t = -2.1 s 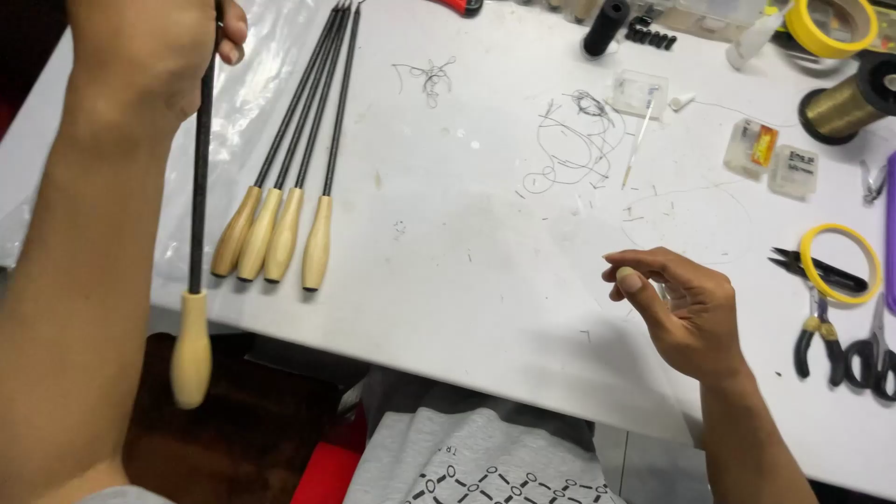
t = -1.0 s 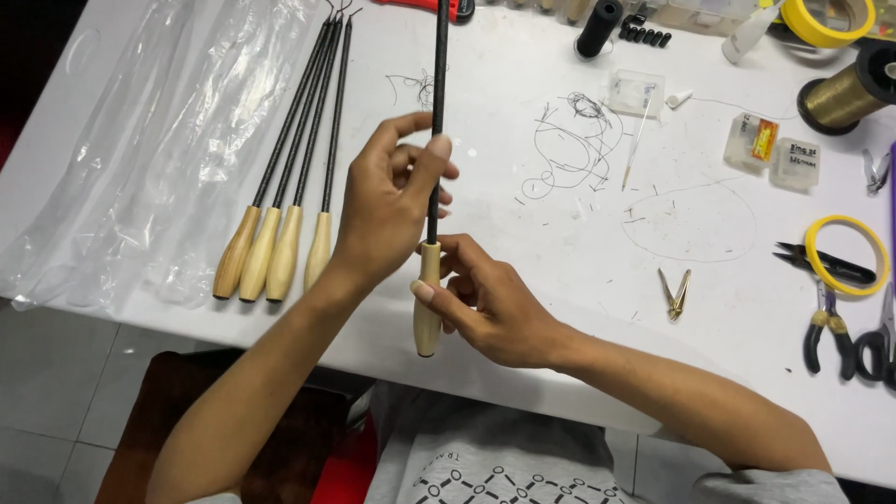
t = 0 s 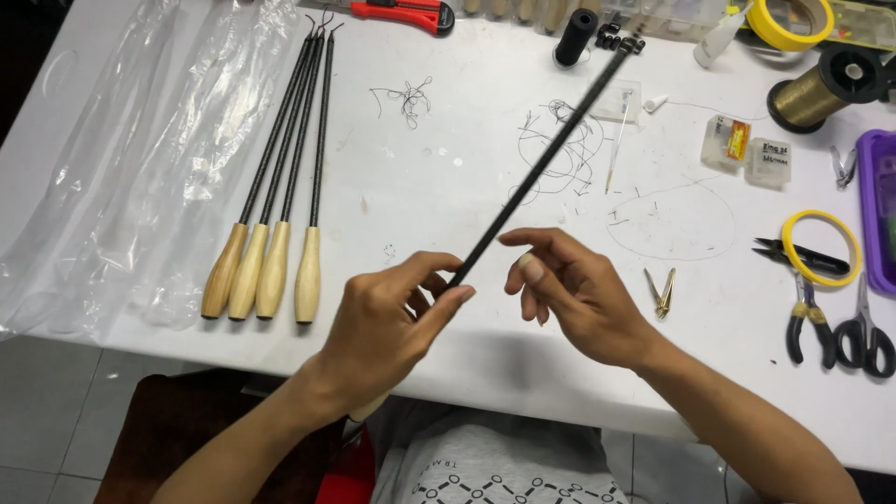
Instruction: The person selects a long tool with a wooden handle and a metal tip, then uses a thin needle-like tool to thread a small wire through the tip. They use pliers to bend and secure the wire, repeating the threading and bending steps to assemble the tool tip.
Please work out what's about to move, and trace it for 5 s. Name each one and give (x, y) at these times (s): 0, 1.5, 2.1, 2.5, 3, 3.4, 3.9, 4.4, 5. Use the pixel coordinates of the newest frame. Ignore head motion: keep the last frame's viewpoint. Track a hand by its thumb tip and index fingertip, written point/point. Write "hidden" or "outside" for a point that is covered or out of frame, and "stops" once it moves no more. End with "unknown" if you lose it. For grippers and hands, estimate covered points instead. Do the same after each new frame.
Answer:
black rod with wooden handle: (497, 227) (520, 184) (370, 178) (360, 179) (360, 189) (358, 188) (355, 187) stops
left hand: (469, 290)/(466, 268) (446, 325)/(423, 263) (363, 291)/(354, 255) (361, 284)/(345, 252) (336, 341)/(308, 336) (332, 338)/(316, 335) (330, 335)/(311, 331) (335, 337)/(309, 330) (338, 338)/(307, 340)
right hand: (528, 262)/(502, 242) (542, 136)/(523, 176) (364, 127)/(389, 164) (369, 134)/(386, 160) (371, 132)/(395, 152) (367, 130)/(388, 149) (364, 131)/(387, 141) (350, 130)/(397, 144) (597, 140)/(612, 167)

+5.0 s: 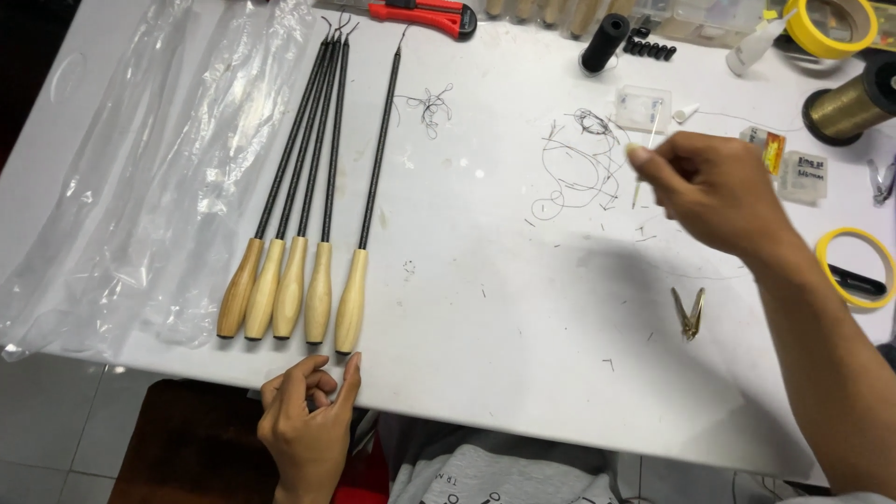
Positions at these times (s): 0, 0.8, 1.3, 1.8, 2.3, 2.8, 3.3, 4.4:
piece of black thread: (567, 182) (567, 182) (567, 182) (563, 183) (558, 185) (553, 184) (548, 184) (559, 218)
left hand: (356, 358)/(325, 361) (353, 368)/(323, 365) (332, 365)/(306, 364) (396, 347)/(378, 343) (490, 285)/(473, 272) (517, 294)/(505, 281) (515, 264)/(504, 248) (530, 267)/(518, 211)
right hand: (631, 156)/(645, 184) (809, 195)/(799, 230) (644, 209)/(645, 205) (540, 169)/(546, 177) (575, 185)/(573, 178) (526, 164)/(532, 166) (560, 181)/(566, 187) (558, 216)/(561, 229)

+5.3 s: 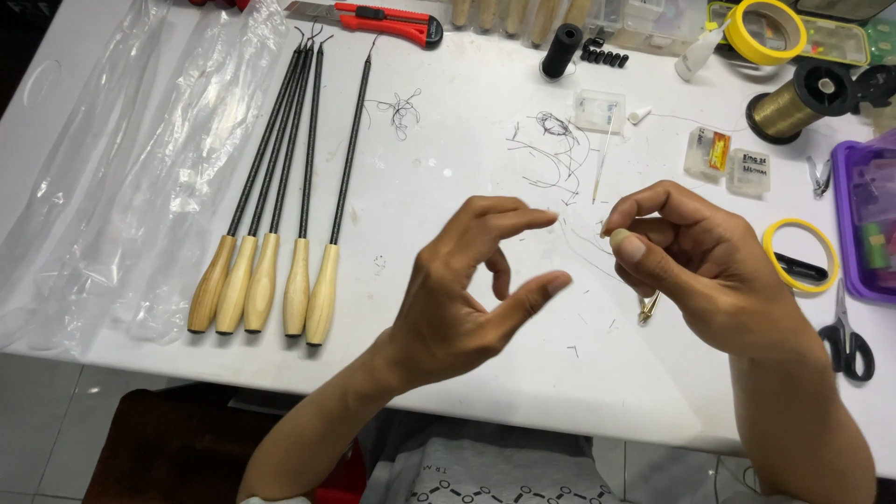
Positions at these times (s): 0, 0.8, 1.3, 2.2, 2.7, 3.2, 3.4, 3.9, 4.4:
black rod with wooden handle: (308, 188) (308, 188) (303, 190) (282, 159) (415, 289) (494, 355) (489, 358) (467, 351) (477, 363)
piece of black thread: (595, 246) (557, 285) (590, 273) (632, 263) (625, 263) (621, 266) (622, 267) (651, 263) (637, 265)
left hand: (562, 284)/(549, 220) (466, 294)/(467, 294) (320, 159)/(303, 163) (292, 146)/(281, 127) (416, 304)/(417, 267) (474, 375)/(488, 340) (468, 379)/(482, 344) (454, 370)/(467, 335) (456, 384)/(469, 349)
right hand: (625, 243)/(610, 237) (579, 295)/(577, 307) (622, 264)/(619, 270) (683, 245)/(676, 244) (676, 245)/(667, 257) (663, 258)/(654, 268) (665, 262)/(658, 266) (720, 270)/(714, 267) (683, 256)/(662, 254)

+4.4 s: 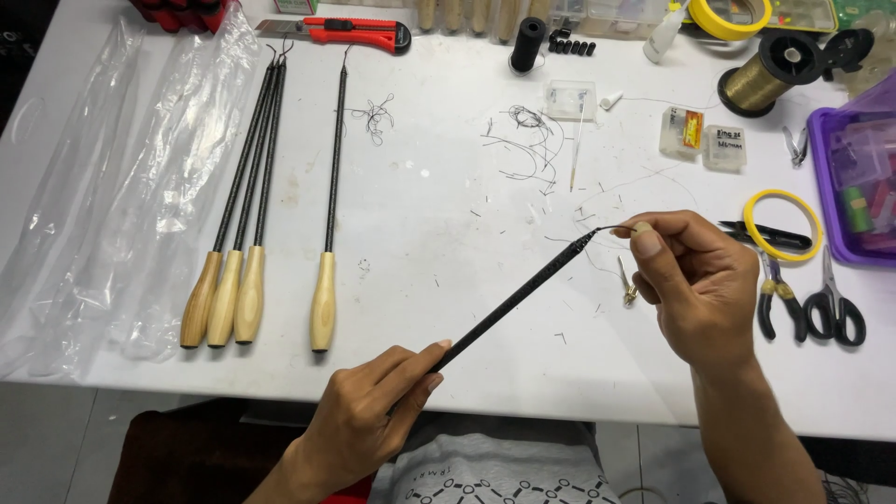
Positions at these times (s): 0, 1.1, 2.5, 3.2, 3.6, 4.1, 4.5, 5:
black rod with wooden handle: (451, 354) (376, 346) (369, 310) (449, 299) (450, 299) (450, 301) (444, 301) (452, 307)
piece of black thread: (602, 246) (567, 231) (498, 153) stops
thin fishing line: (630, 207) (630, 207) (630, 207) (630, 207) (635, 205) (638, 203) (637, 201) (692, 158)
left hand: (434, 377)/(443, 342) (375, 368)/(377, 329) (368, 346)/(364, 316) (440, 332)/(436, 310) (443, 331)/(440, 310) (445, 331)/(441, 310) (441, 330)/(438, 308) (449, 335)/(447, 313)
right hand: (642, 233)/(624, 234) (587, 169)/(554, 133) (628, 156)/(626, 143) (680, 190)/(692, 185) (662, 178)/(668, 181) (668, 174)/(674, 177) (677, 170)/(682, 174) (888, 106)/(846, 184)

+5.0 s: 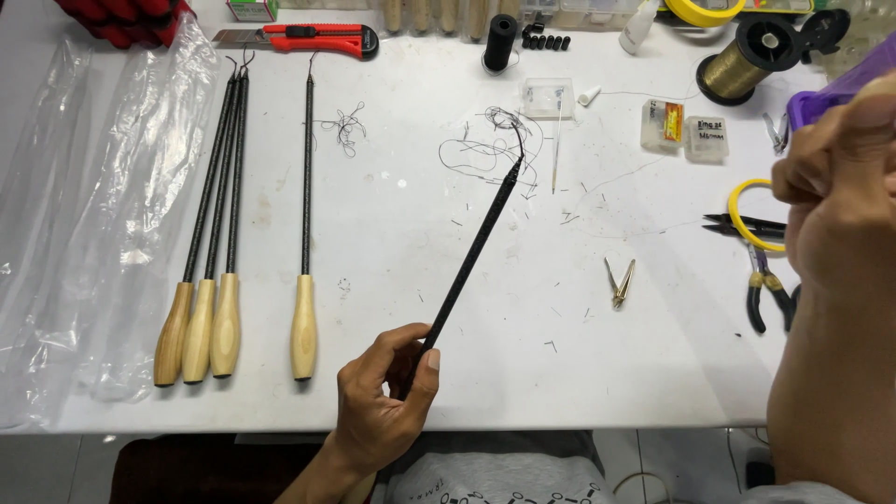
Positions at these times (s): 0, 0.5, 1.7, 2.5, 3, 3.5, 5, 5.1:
black rod with wooden handle: (431, 337) (455, 358) (458, 387) (352, 473) (349, 472) (347, 472) (405, 384) (403, 388)
thin fishing line: (672, 196) hidden (607, 214) (630, 228) (566, 270) (570, 278) (568, 269) (563, 271)
left hand: (433, 358)/(430, 334) (461, 372)/(455, 350) (468, 390)/(467, 366) (343, 492)/(346, 478) unknown
right hand: (874, 102)/(832, 182) (887, 234)/(886, 274) (614, 239)/(617, 229) (647, 245)/(663, 239) (588, 279)/(595, 271) (596, 288)/(603, 281) (583, 283)/(593, 283) (577, 284)/(587, 286)

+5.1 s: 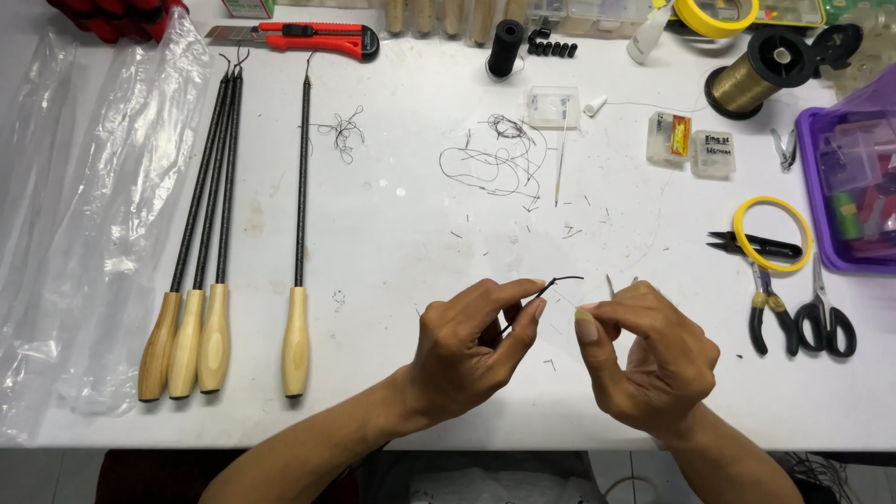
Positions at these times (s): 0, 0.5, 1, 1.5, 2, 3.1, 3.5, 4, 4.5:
thin fishing line: (571, 302) (569, 308) (567, 308) (567, 307) (566, 308) (569, 310) (551, 321) (549, 322) (559, 315)
left hand: (538, 305)/(539, 292) (538, 311)/(537, 288) (538, 311)/(547, 291) (539, 309)/(546, 288) (537, 310)/(544, 288) (536, 325)/(552, 301) (538, 325)/(552, 302) (543, 327)/(551, 298) (546, 325)/(558, 299)
right hand: (584, 313)/(594, 316) (580, 316)/(592, 321) (577, 314)/(586, 321) (576, 314)/(587, 320) (573, 315)/(583, 320) (577, 311)/(589, 316) (553, 324)/(561, 321) (540, 330)/(549, 338) (590, 328)/(602, 297)

